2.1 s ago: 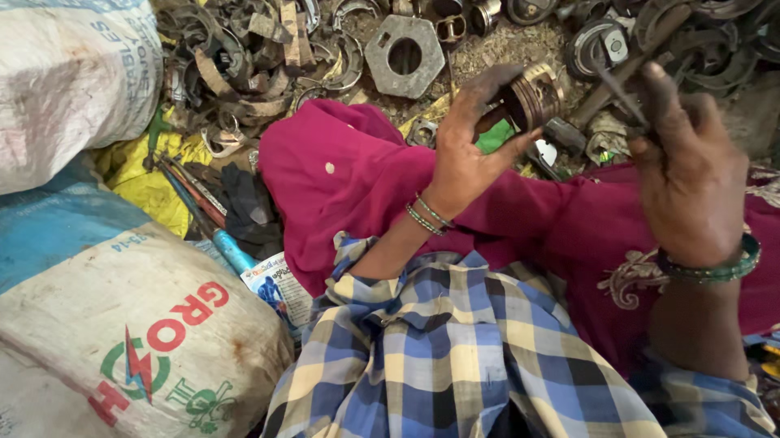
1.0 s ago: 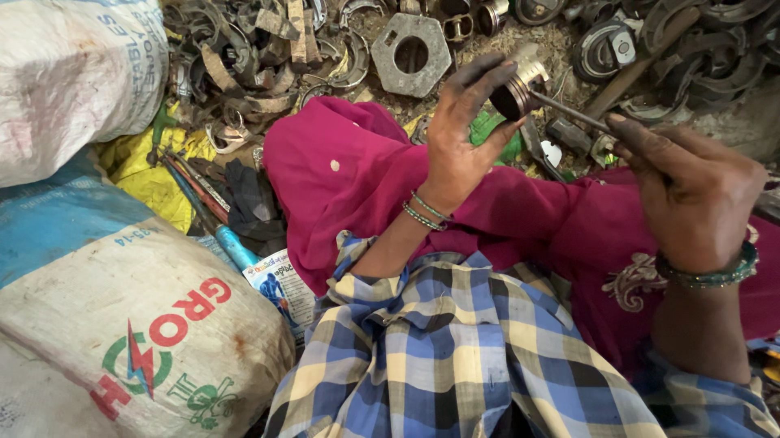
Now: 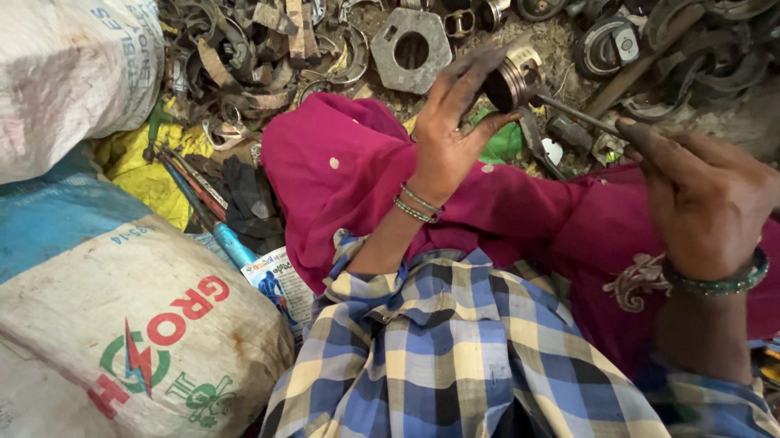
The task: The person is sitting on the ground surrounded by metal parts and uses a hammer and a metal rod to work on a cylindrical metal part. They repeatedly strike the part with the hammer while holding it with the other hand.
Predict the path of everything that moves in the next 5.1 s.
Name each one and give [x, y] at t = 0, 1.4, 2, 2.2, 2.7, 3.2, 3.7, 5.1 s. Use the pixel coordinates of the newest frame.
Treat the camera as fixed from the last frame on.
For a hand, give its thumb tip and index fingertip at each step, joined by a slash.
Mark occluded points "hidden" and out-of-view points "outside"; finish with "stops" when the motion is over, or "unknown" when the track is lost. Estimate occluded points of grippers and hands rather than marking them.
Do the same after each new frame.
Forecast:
grooved metal piston: [514, 79] [523, 83] [534, 92] [529, 89] [518, 84] [518, 87] [517, 95] [496, 168]
screwdriver-like metal rod: [590, 120] [592, 120] [612, 108] [602, 114] [587, 125] [588, 121] [588, 125] hidden
left hand: [518, 117]/[495, 56] [523, 122]/[510, 63] [534, 131]/[517, 67] [529, 129]/[511, 66] [523, 123]/[506, 65] [520, 124]/[505, 70] [519, 134]/[513, 77] [478, 202]/[474, 143]
right hand: [643, 147]/[637, 122] [637, 141]/[631, 121] [652, 138]/[650, 113] [655, 152]/[644, 124] [636, 147]/[629, 127] [629, 149]/[627, 120] [637, 153]/[633, 135] unknown

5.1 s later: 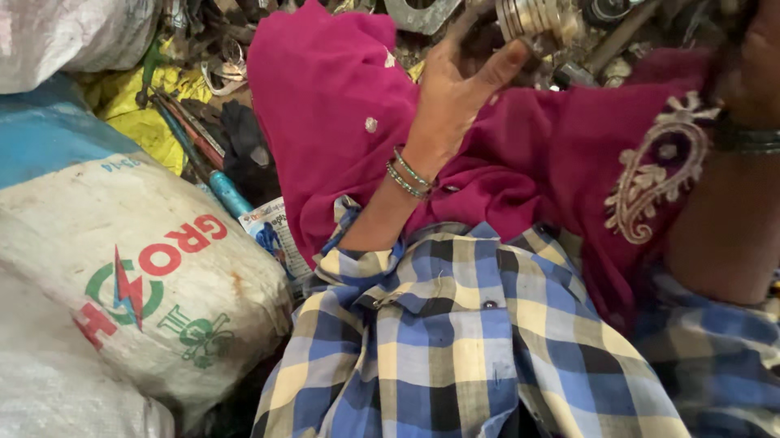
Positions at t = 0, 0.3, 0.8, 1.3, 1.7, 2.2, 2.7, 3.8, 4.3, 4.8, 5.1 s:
grooved metal piston: [534, 19] [539, 2] outside outside outside outside outside outside outside outside outside
screwdriver-like metal rod: hidden [658, 55] [600, 10] [597, 18] [579, 16] [524, 28] outside [495, 7] [494, 4] [506, 8] [499, 6]
left hand: [516, 51]/[508, 5] [518, 22]/outside outside [571, 17]/outside [544, 17]/outside outside outside outside outside outside outside

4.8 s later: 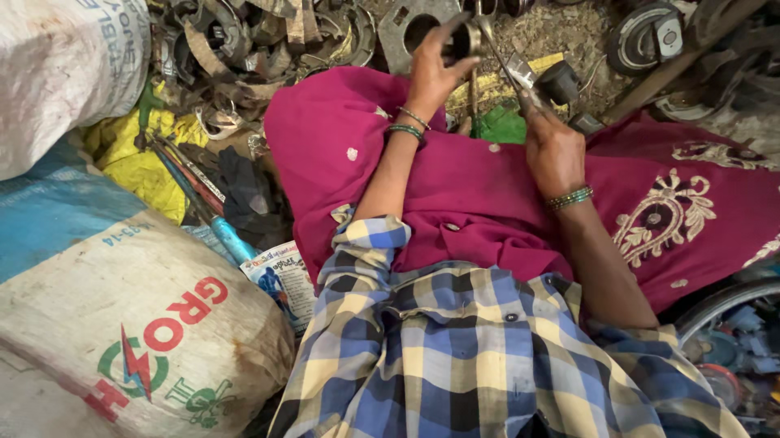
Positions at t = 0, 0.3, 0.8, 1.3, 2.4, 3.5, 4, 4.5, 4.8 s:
grooved metal piston: [467, 39] [455, 24] [451, 22] [450, 21] [521, 100] [538, 101] stops
left hand: [486, 56]/[466, 3] [473, 39]/outside [469, 38]/outside [471, 37]/outside [523, 114]/[515, 80] [532, 127]/[543, 83] [530, 123]/[541, 90] [520, 121]/[529, 84] [518, 119]/[528, 87]
right hand: [532, 120]/[523, 99] [530, 129]/[516, 100] [528, 127]/[514, 102] [528, 128]/[514, 102] [522, 126]/[542, 80] [556, 106]/[552, 83] [560, 103]/[554, 84] [547, 105]/[555, 82] [540, 107]/[561, 81]

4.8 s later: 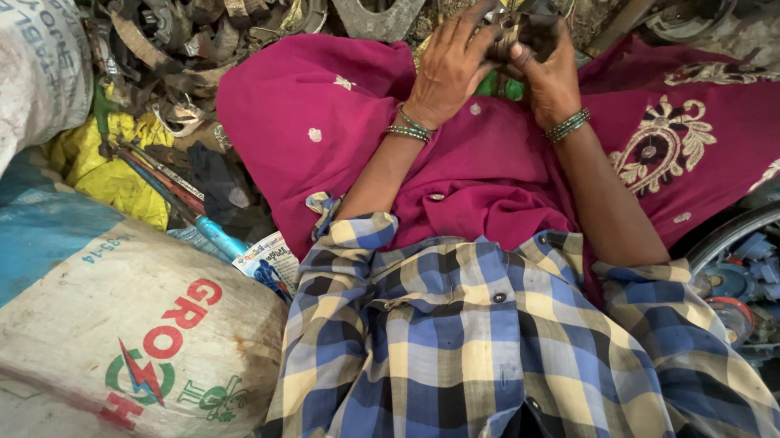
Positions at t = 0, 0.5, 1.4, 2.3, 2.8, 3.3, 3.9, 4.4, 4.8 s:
grooved metal piston: [509, 36] [511, 30] [457, 2] [429, 4] outside outside outside outside outside
screwdriver-like metal rod: hidden hidden [510, 17] [504, 39] [501, 53] [473, 49] [474, 45] [488, 42] [476, 39]
left hand: [491, 66]/[495, 26] [505, 62]/[484, 1] outside outside outside outside outside outside outside
right hand: [511, 48]/[533, 14] [530, 44]/[528, 11] [487, 58]/[514, 20] outside [516, 87]/[516, 63] [500, 90]/[497, 66] [500, 86]/[499, 69] [508, 82]/[511, 70] [502, 83]/[503, 65]

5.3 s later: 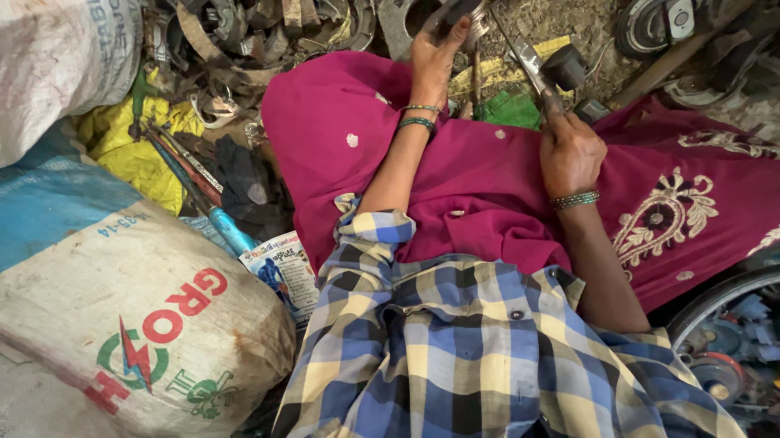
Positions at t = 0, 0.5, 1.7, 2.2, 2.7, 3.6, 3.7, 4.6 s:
screwdriver-like metal rod: [530, 75] [515, 78] [532, 71] [517, 79] [540, 82] [519, 77] stops
right hand: [546, 122]/[547, 106] [539, 122]/[539, 96] [547, 119]/[551, 97] [539, 126]/[541, 102] [549, 125]/[547, 100] [540, 127]/[546, 111] [538, 127]/[549, 113] [537, 130]/[532, 93]

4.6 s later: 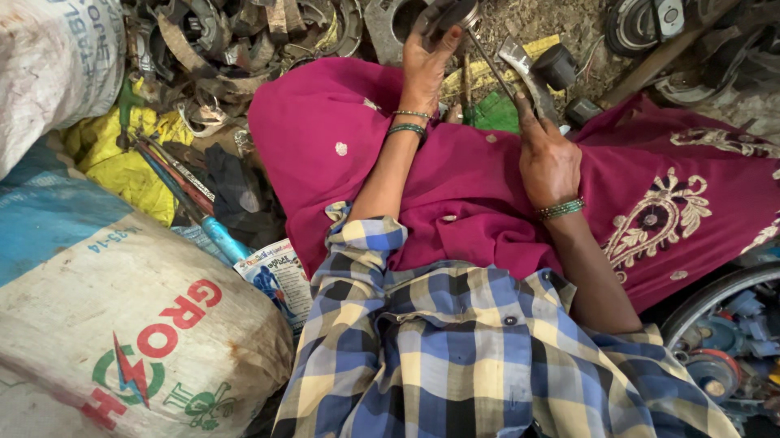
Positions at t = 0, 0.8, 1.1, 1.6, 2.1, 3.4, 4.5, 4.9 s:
screwdriver-like metal rod: [503, 84] [504, 84] [508, 84] [522, 74] [507, 84] [523, 94] [511, 85] [502, 90]
right hand: [528, 133]/[521, 97] [531, 132]/[523, 96] [533, 132]/[526, 100] [540, 123]/[540, 93] [527, 127]/[524, 98] [533, 127]/[532, 105] [532, 132]/[530, 101] [532, 138]/[522, 104]

